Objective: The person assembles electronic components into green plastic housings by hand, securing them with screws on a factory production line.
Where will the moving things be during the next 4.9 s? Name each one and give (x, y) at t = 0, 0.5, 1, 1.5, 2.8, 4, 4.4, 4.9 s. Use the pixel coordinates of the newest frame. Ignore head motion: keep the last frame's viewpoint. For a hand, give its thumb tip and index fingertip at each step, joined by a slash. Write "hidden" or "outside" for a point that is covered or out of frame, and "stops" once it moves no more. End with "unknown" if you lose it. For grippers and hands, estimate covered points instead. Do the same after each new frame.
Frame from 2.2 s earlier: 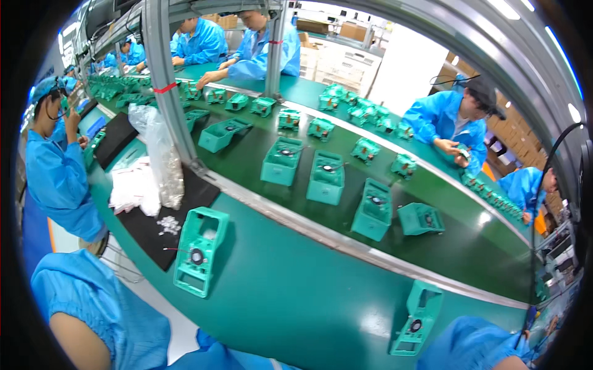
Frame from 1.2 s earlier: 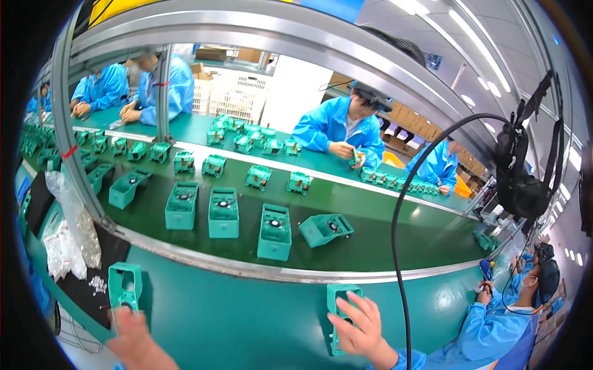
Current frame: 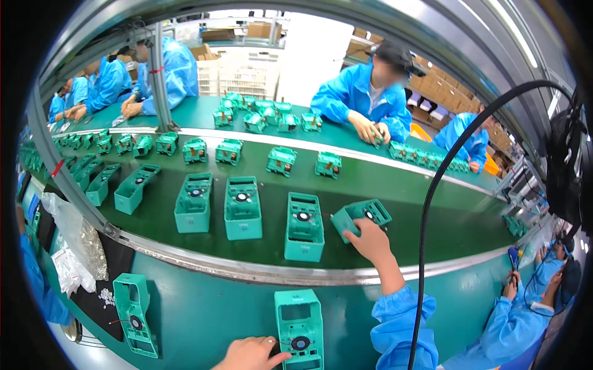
green plastic housing with speaker: (299, 333) (283, 330) stops
green plastic housing with speaker: (361, 218) (392, 335) (370, 342) (357, 339) (329, 325) stops
green plastic housing with speaker: (304, 227) (309, 224) (227, 359) (250, 337) (243, 325) stops
left hand: (281, 359)/(272, 344) (312, 266)/(312, 258) outside/(167, 367) (219, 326)/(228, 325) (106, 328)/(95, 316) outside outside outside/(328, 368)
right hand: (354, 231)/(360, 225) (383, 344)/(388, 345) (387, 340)/(389, 329) (370, 334)/(372, 319) unknown

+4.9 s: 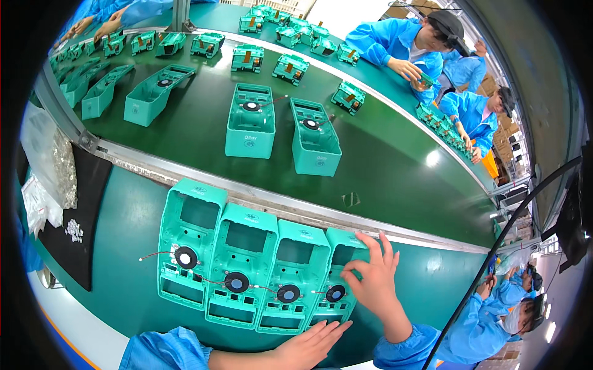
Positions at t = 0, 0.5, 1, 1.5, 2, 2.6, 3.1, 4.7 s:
green plastic housing with speaker: (340, 280) (337, 282) (337, 284) (352, 281) (464, 298) (476, 312) (476, 312) hidden
green plastic housing with speaker: (314, 136) (314, 136) (314, 136) (314, 136) (314, 136) (314, 136) (378, 163) (348, 326)
green plastic housing with speaker: (250, 119) (250, 119) (250, 119) (250, 119) (250, 119) (270, 114) (257, 83) (132, 239)
left hand: (324, 354)/(338, 333) (324, 351)/(335, 331) (321, 350)/(331, 333) (334, 358)/(351, 339) (256, 264)/(262, 226) (293, 166)/(290, 135) (170, 117)/(182, 100) (65, 268)/(63, 266)
right hand: (346, 276)/(350, 276) (344, 275)/(348, 276) (347, 275)/(352, 267) (381, 251)/(377, 231) (458, 320)/(462, 321) (429, 220)/(440, 205) (416, 189)/(412, 176) (371, 336)/(375, 321)

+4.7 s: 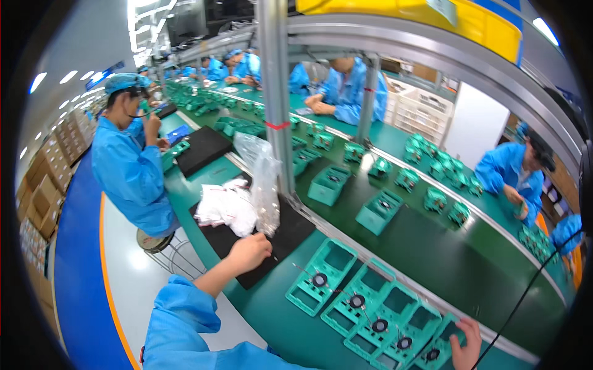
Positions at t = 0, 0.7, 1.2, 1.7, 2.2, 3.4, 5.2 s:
green plastic housing with speaker: (437, 348) (432, 348) (432, 348) (432, 348) (442, 331) (436, 332) hidden
left hand: (269, 255)/(267, 253) outside outside outside outside outside/(426, 363) (281, 250)/(278, 249)
right hand: (454, 338)/(459, 325) outside outside outside (452, 329)/(456, 328) (443, 327)/(449, 322) (494, 356)/(503, 351)

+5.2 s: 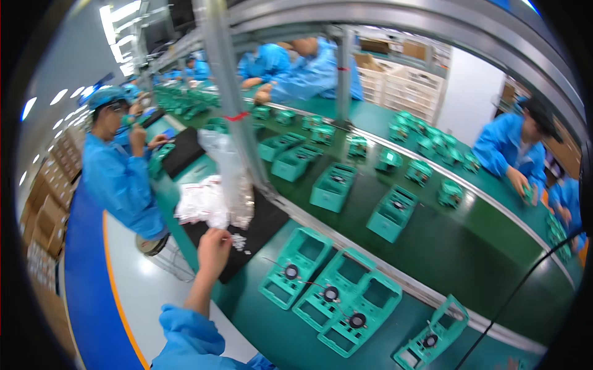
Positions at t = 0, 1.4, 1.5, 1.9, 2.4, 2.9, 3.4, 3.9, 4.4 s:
left hand: (236, 241)/(233, 240) (428, 355)/(432, 354) (427, 356)/(430, 354) (423, 359)/(426, 356) (419, 359)/(419, 358) (395, 355)/(409, 345) stops
right hand: (491, 364)/(502, 358) (419, 361)/(433, 355) (419, 362)/(432, 355) (420, 361)/(429, 355) (420, 358)/(426, 355) (445, 319)/(449, 318) (443, 317)/(445, 318) (442, 317)/(445, 317) (441, 315)/(446, 308)

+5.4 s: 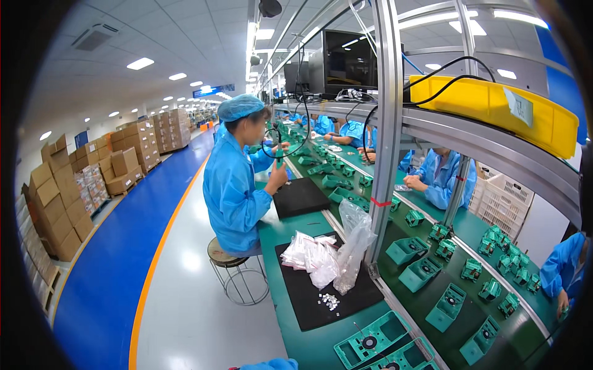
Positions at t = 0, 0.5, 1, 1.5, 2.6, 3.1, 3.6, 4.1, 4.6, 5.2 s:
green plastic housing with speaker: (481, 340) (481, 340) (481, 340) (481, 340) (481, 340) (481, 340) (481, 340) (511, 335) outside outside
green plastic housing with speaker: (447, 307) (447, 307) (447, 307) (447, 307) (447, 307) (447, 307) (447, 307) (447, 307) (447, 307) (472, 320)
left hand: outside outside outside outside outside outside outside (504, 358)/(500, 349) outside outside
right hand: outside outside outside outside outside/(423, 369) (428, 366)/(429, 360) unknown

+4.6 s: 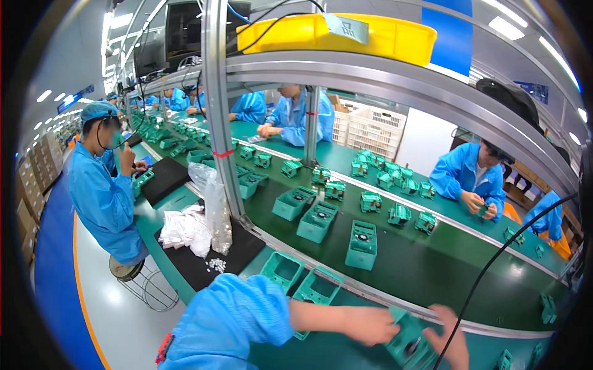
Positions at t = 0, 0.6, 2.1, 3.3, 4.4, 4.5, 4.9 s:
green plastic housing with speaker: (410, 344) (357, 328) (366, 305) stops
green plastic housing with speaker: (361, 244) (369, 243) (404, 317) (404, 317) (404, 317) (404, 317) (398, 326)
left hand: (376, 340)/(377, 335) (350, 310)/(357, 303) (388, 338)/(391, 341) (389, 355)/(390, 350) (388, 361)/(391, 352) (387, 360)/(392, 350) outside/(387, 363)
right hand: (426, 334)/(433, 311) (354, 257)/(360, 253) (384, 349)/(392, 341) (385, 354)/(392, 353) (388, 355)/(394, 354) (390, 353)/(396, 352) (407, 325)/(410, 324)

